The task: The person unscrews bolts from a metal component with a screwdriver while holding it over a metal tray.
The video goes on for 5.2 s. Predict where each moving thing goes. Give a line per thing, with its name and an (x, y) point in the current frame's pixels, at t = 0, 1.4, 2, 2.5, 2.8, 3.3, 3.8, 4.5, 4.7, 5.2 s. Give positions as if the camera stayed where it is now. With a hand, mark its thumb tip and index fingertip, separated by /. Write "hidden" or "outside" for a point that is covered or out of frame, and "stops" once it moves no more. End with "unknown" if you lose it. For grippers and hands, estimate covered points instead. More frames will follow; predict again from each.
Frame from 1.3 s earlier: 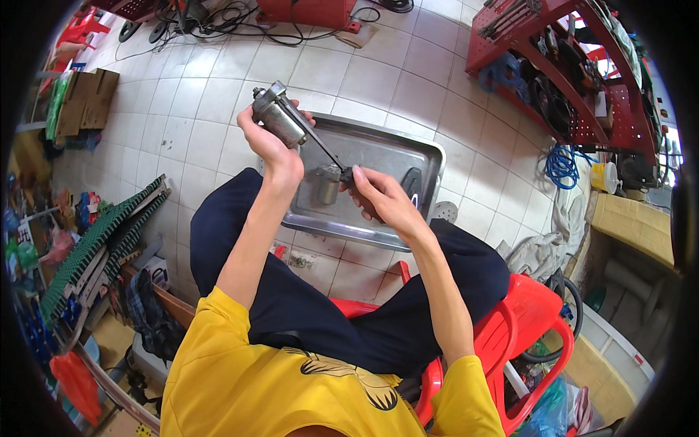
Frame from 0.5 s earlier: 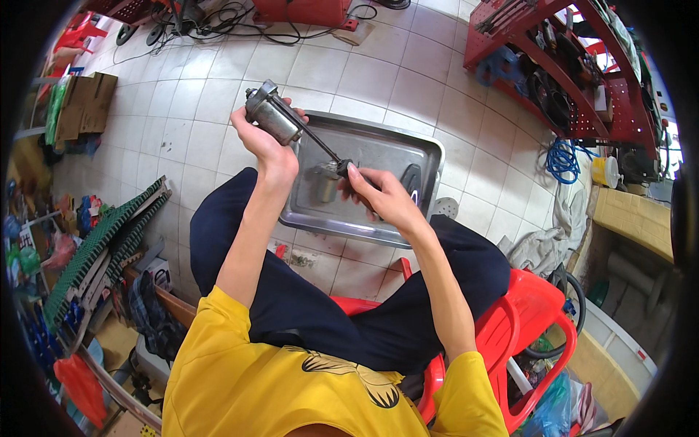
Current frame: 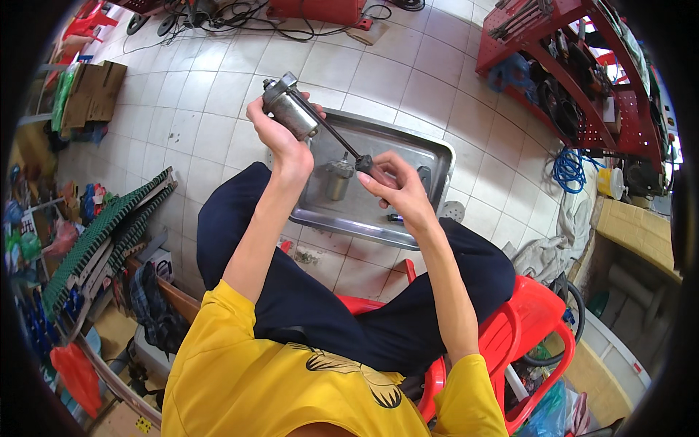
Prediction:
cylindrical metal starter motor: (291, 108) (296, 104) (291, 112) (295, 116) (294, 117) (300, 120) stops
long screwdriver with red-black handle: (354, 153) (354, 163) (347, 172) (351, 175) (354, 179) (349, 184) (356, 171) (356, 178) stops
left hand: (258, 100)/(293, 87) (266, 74)/(304, 79) (267, 65)/(294, 78) (274, 76)/(291, 79) (275, 79)/(282, 88) (283, 80)/(286, 91) stops
right hand: (371, 162)/(361, 173) (366, 168)/(356, 183) (361, 182)/(355, 189) (366, 174)/(353, 194) (365, 181)/(360, 191) (345, 198)/(339, 198) (358, 182)/(353, 182) (350, 194)/(345, 186) (346, 197)/(336, 183) (349, 193)/(345, 188)

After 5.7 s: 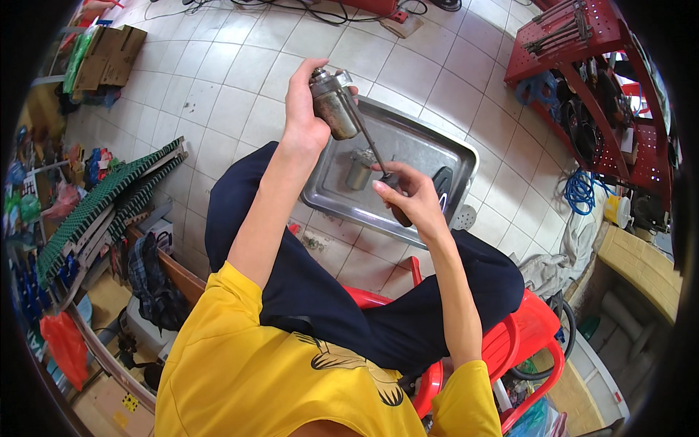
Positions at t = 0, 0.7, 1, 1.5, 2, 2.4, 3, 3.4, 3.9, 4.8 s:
long screwdriver with red-black handle: (381, 165) (387, 166) (385, 167) (392, 164) (379, 165) (388, 174) (407, 156) (404, 161) (392, 165) (387, 162)
left hand: (326, 59)/(331, 73) (328, 61)/(331, 76) (325, 61)/(328, 77) (331, 63)/(340, 76) (332, 65)/(340, 78) (321, 68)/(336, 77) (322, 71)/(336, 79) (311, 67)/(326, 77) (313, 67)/(330, 79) (305, 63)/(320, 74)
right hand: (378, 182)/(375, 171) (379, 182)/(385, 160) (375, 186)/(369, 174) (380, 178)/(393, 167) (384, 177)/(371, 171) (405, 172)/(375, 163) (414, 166)/(405, 167) (419, 164)/(413, 188) (407, 170)/(405, 191) (394, 174)/(395, 183)

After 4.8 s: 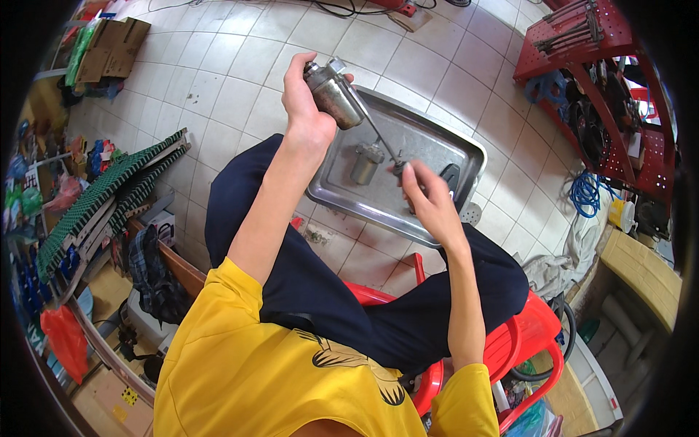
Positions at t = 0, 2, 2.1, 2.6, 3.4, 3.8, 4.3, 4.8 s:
long screwdriver with red-black handle: (393, 156) (403, 148) (400, 148) (401, 152) (405, 150) (400, 158) (400, 161) (411, 151)
right hand: (401, 169)/(401, 179) (422, 155)/(412, 166) (415, 160)/(411, 170) (421, 158)/(408, 164) (408, 167)/(420, 163) (416, 162)/(405, 175) (391, 179)/(409, 177) (413, 165)/(426, 165)

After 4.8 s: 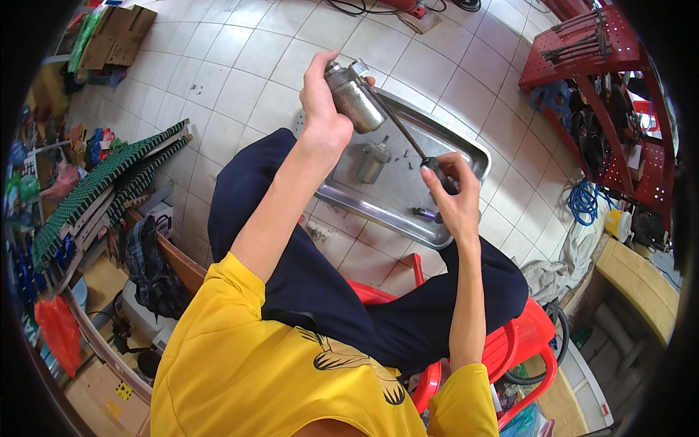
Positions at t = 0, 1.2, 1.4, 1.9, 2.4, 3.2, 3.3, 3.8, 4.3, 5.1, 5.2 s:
cylindrical metal starter motor: (354, 97) (352, 98) (354, 100) (359, 105) (354, 102) (352, 100) (354, 101) (356, 103) (357, 105) (407, 162) (408, 162)
long screwdriver with red-black handle: (421, 153) (416, 160) (406, 166) (434, 154) (405, 171) (412, 157) (411, 157) (421, 155) (426, 154) (465, 150) (463, 149)
left hand: (333, 52)/(345, 66) (332, 51)/(349, 65) (337, 53)/(349, 69) (343, 57)/(356, 73) (339, 55)/(353, 69) (334, 55)/(345, 70) (335, 55)/(347, 71) (337, 57)/(348, 72) (342, 60)/(354, 75) (405, 118)/(396, 131) (406, 120)/(397, 133)
right hand: (422, 166)/(435, 167) (417, 181)/(423, 171) (404, 190)/(410, 187) (440, 166)/(461, 170) (410, 187)/(404, 190) (423, 171)/(425, 163) (416, 175)/(422, 164) (419, 175)/(435, 158) (427, 171)/(440, 155) (415, 164)/(440, 162) (413, 168)/(439, 163)

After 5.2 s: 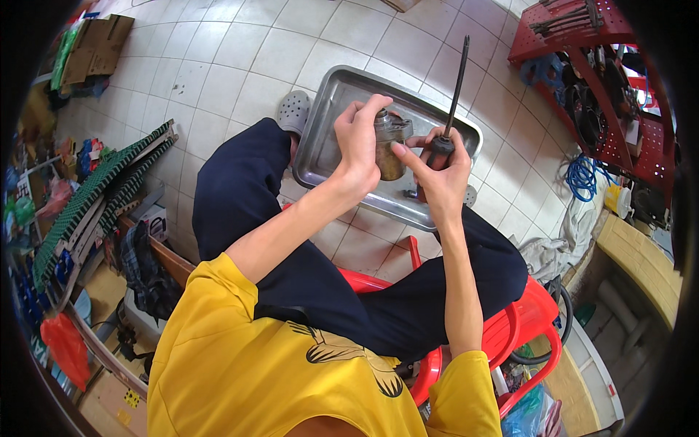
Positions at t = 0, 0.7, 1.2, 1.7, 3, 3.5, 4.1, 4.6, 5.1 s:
cylindrical metal starter motor: (390, 143) (360, 104) (387, 116) (423, 115) (351, 100) (344, 103) (345, 105) (348, 106) (338, 96)
long screwdriver with red-black handle: (449, 126) (430, 132) (443, 120) (467, 124) (415, 114) (409, 139) (407, 139) (408, 141) (402, 138)
left hand: (385, 98)/(377, 113) (336, 57)/(357, 73) (352, 59)/(385, 87) (391, 69)/(394, 82) (313, 80)/(354, 81) (309, 83)/(347, 80) (310, 82)/(346, 81) (313, 85)/(348, 82) (303, 70)/(330, 73)
right hand: (396, 149)/(424, 142) (403, 147)/(422, 146) (396, 138)/(423, 135) (415, 132)/(443, 134) (421, 131)/(420, 117) (423, 143)/(430, 152) (423, 144)/(431, 153) (424, 144)/(432, 154) (419, 140)/(424, 150)

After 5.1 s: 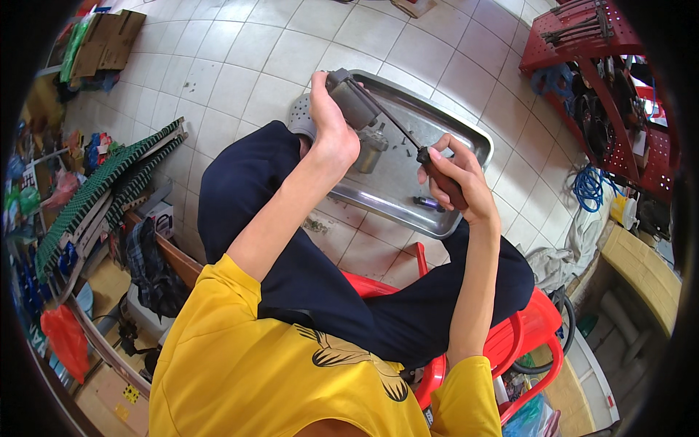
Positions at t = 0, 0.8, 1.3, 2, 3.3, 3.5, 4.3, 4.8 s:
cylindrical metal starter motor: (353, 101) (345, 93) (342, 92) (338, 90) (345, 90) (346, 88) (343, 86) (340, 83)
long screwdriver with red-black handle: (416, 145) (400, 144) (401, 144) (401, 138) (402, 141) (393, 148) stops
left hand: (319, 73)/(346, 77) (315, 68)/(340, 70) (312, 64)/(340, 67) (306, 65)/(336, 65) (313, 66)/(344, 65) (314, 62)/(346, 63) (314, 57)/(344, 60) (316, 53)/(343, 56)
right hand: (433, 148)/(437, 158) (401, 165)/(415, 160) (419, 152)/(404, 146) (403, 159)/(414, 144) (401, 164)/(413, 162) (407, 162)/(392, 173) (402, 159)/(404, 165) (405, 153)/(391, 173)

